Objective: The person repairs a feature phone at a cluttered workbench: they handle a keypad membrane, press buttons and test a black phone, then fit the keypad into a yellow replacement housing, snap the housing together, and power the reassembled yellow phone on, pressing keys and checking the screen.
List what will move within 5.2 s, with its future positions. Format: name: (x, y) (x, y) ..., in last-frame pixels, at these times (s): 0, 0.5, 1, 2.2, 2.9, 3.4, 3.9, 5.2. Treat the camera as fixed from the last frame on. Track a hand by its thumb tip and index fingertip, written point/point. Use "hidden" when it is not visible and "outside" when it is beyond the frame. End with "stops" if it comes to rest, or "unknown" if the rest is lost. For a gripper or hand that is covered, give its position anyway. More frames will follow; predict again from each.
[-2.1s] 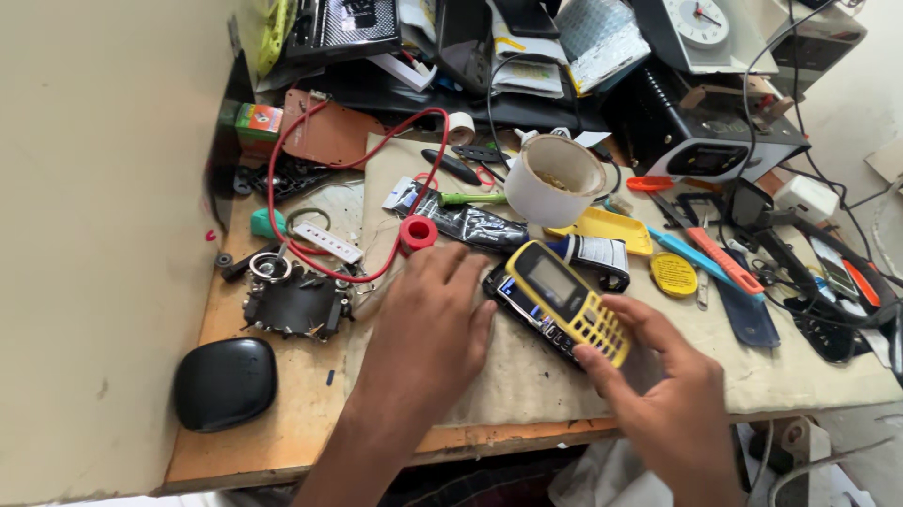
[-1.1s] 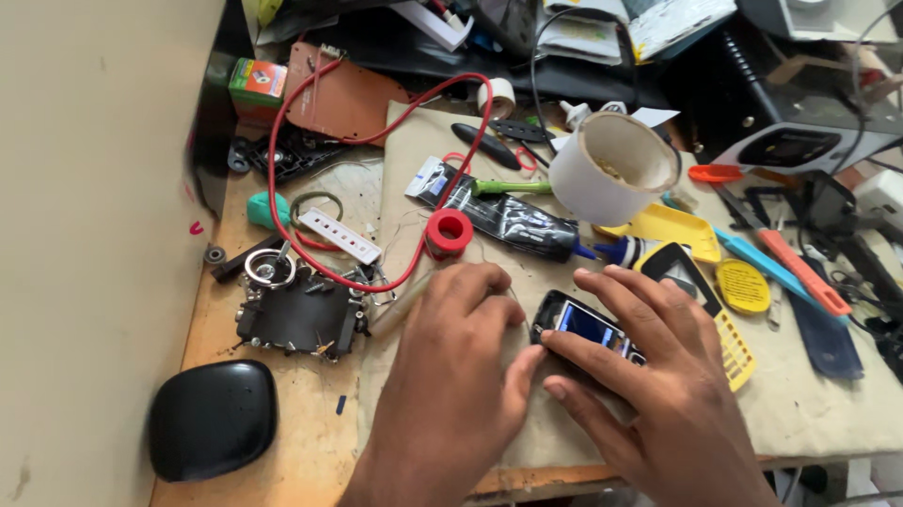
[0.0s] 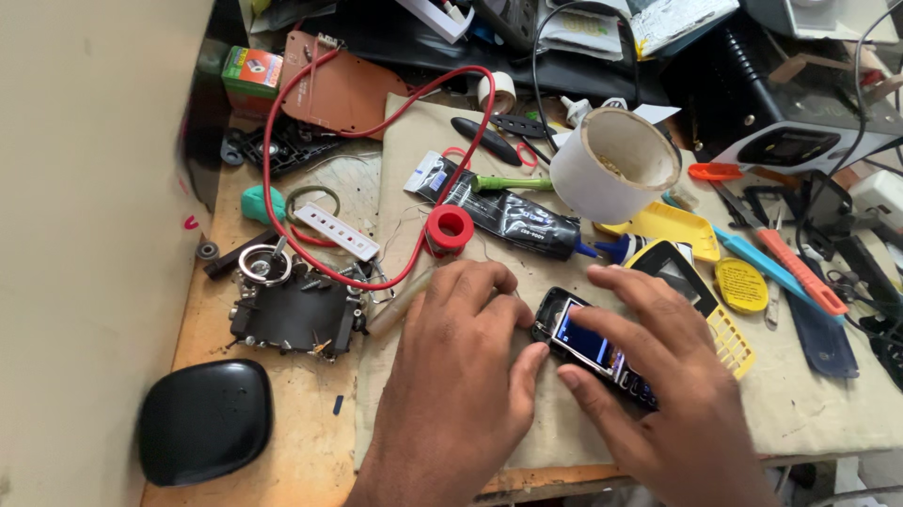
black feature phone body: (595, 346) (616, 351) (629, 350) (566, 436) outside hidden outside outside
keypad membrane with black keys and white back: (636, 383) (655, 374) (661, 375) (645, 374) stops
left hand: (541, 354)/(523, 326) (550, 356)/(535, 317) (560, 359)/(557, 282) (530, 491)/(529, 354) outside unknown
right hand: (568, 371)/(579, 313) (618, 374)/(626, 315) (641, 401)/(642, 328) (662, 484)/(679, 395) outside outside outside outside

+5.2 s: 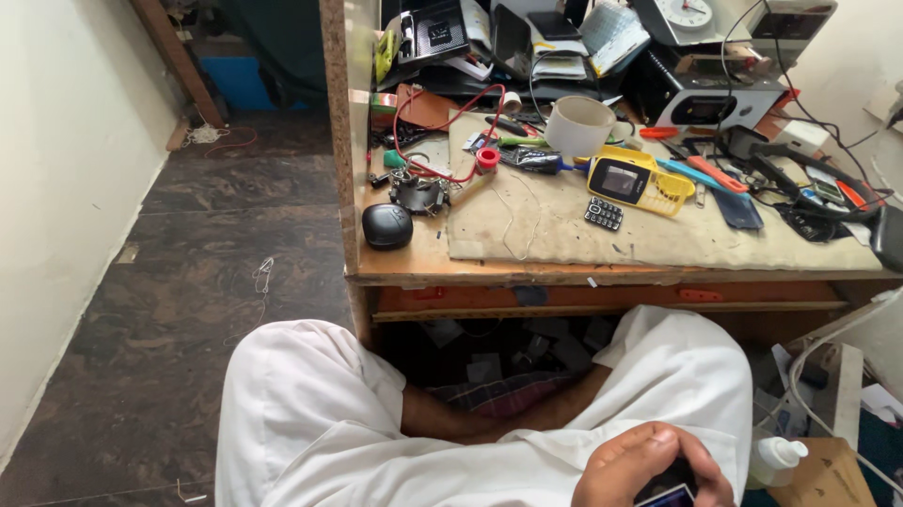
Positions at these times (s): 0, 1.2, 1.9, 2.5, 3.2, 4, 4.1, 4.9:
black feature phone body: (667, 494) (353, 414) (427, 380) (450, 387) (400, 432) (439, 439) (439, 437) (555, 228)
left hand: (660, 434)/(690, 478) (295, 331)/(319, 342) (357, 351)/(386, 304) (376, 364)/(405, 296) (291, 365)/(378, 340) (379, 349)/(464, 362) (379, 348)/(462, 361) (542, 251)/(518, 188)
right hand: (681, 439)/(691, 453) (580, 359)/(592, 350) (488, 423)/(462, 391) (497, 447)/(484, 393) (462, 504)/(449, 416) (480, 465)/(446, 455) (481, 465)/(446, 459) (597, 239)/(585, 230)

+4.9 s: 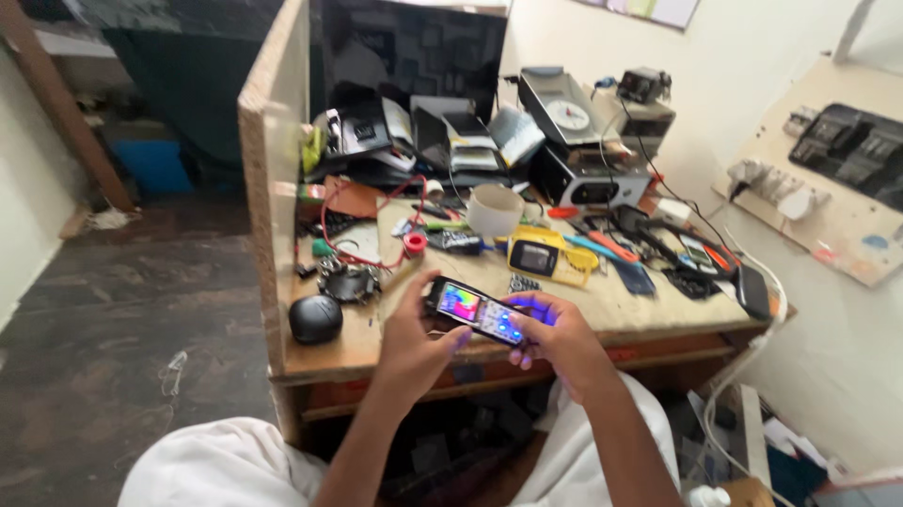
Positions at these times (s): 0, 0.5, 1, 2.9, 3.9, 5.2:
black feature phone body: (478, 313) hidden hidden (489, 298) stops
left hand: (467, 336)/(441, 277) (480, 277)/(463, 225) (439, 266)/(431, 229) unknown

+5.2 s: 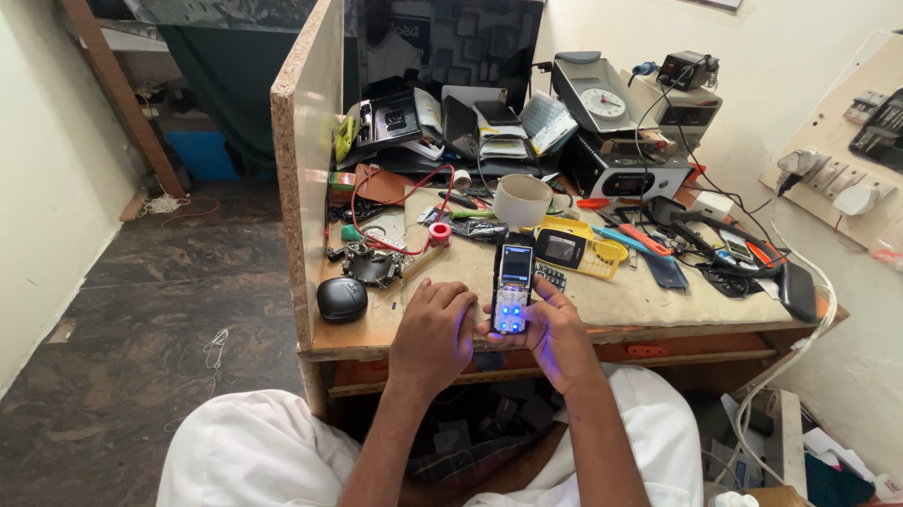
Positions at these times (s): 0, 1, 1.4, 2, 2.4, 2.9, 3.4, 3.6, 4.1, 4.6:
yellow phone front housing: (577, 252) (577, 252) (577, 252) (577, 252) (573, 240) (557, 233) (430, 263) (413, 274) (404, 308) (407, 311)
blue toothbrush: (624, 239) (624, 239) (624, 239) (624, 239) (624, 239) (624, 239) (622, 237) (612, 236) (485, 344) (483, 337)
left hand: (469, 314)/(472, 298) (470, 314)/(473, 298) (471, 313)/(473, 298) (478, 298)/(490, 238) (496, 283)/(484, 247) (540, 280)/(514, 238) (462, 262)/(439, 217) (436, 272)/(407, 227) (419, 294)/(387, 269) (421, 298)/(384, 279)
right hand: (528, 307)/(507, 276) (526, 301)/(507, 283) (522, 312)/(507, 279) (526, 285)/(500, 260) (581, 254)/(582, 210) (581, 223)/(586, 206) (600, 221)/(593, 205) (609, 229)/(599, 214) (505, 322)/(493, 299) (485, 350)/(462, 314)

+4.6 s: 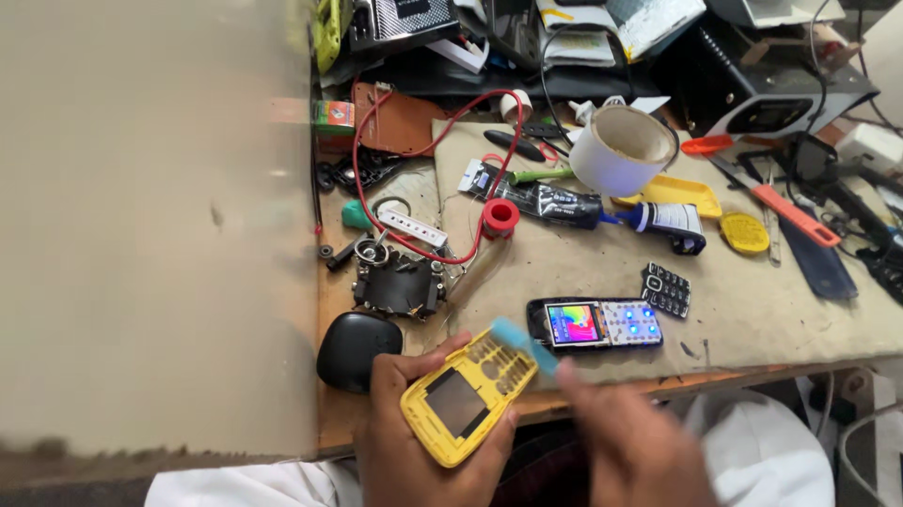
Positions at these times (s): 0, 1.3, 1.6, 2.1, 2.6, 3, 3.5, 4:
yellow phone front housing: (470, 390) (477, 397) (474, 392) (466, 386) (459, 389) (508, 405) (558, 450) (564, 466)
keypad membrane with black keys and white back: (666, 290) (666, 290) (666, 290) (666, 290) (666, 290) (695, 278) (618, 420) (606, 442)
blue toothbrush: (560, 372) (582, 409) (581, 408) (536, 437) (768, 245) (789, 253) stops
left hand: (513, 414)/(441, 370) (515, 409)/(448, 365) (511, 408)/(448, 361) (520, 392)/(449, 352) (514, 395)/(439, 354) (567, 446)/(487, 361) (608, 501)/(549, 407) outside/(558, 422)
right hand: (591, 441)/(556, 386) (628, 474)/(593, 412) (641, 458)/(589, 398) (595, 456)/(566, 408) (756, 270)/(768, 229) (711, 299)/(711, 256) (680, 416)/(660, 389) (649, 460)/(624, 411)

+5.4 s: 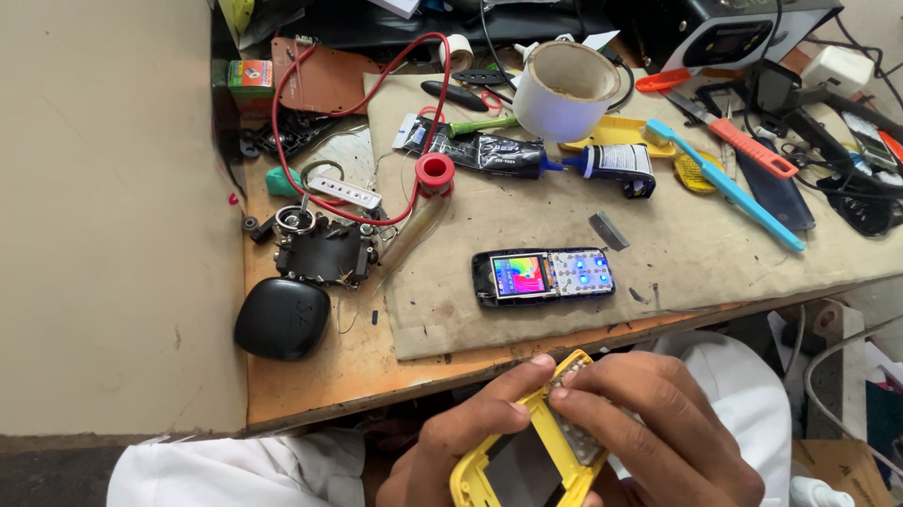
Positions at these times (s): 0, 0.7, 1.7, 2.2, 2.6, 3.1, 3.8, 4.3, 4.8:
yellow phone front housing: (533, 445) (534, 452) (573, 477) (569, 474) (583, 478) (594, 484) (616, 483) (620, 488) (542, 426)
keypad membrane with black keys and white back: (580, 417) (592, 451) (596, 471) (593, 471) (606, 474) (617, 480) (629, 487) (636, 493) (582, 427)
left hand: (535, 457)/(517, 412) (462, 454)/(486, 418) (562, 489)/(561, 465) outside/(569, 476) outside/(570, 481) outside/(579, 484) outside/(588, 491) outside/(614, 490) (554, 425)/(544, 397)
right hand: (546, 444)/(566, 384) (608, 469)/(647, 405) (598, 457)/(621, 406) (590, 457)/(608, 410) (592, 452)/(623, 410) (605, 465)/(625, 425) (689, 503)/(651, 450) outside/(696, 492) (661, 445)/(628, 370)

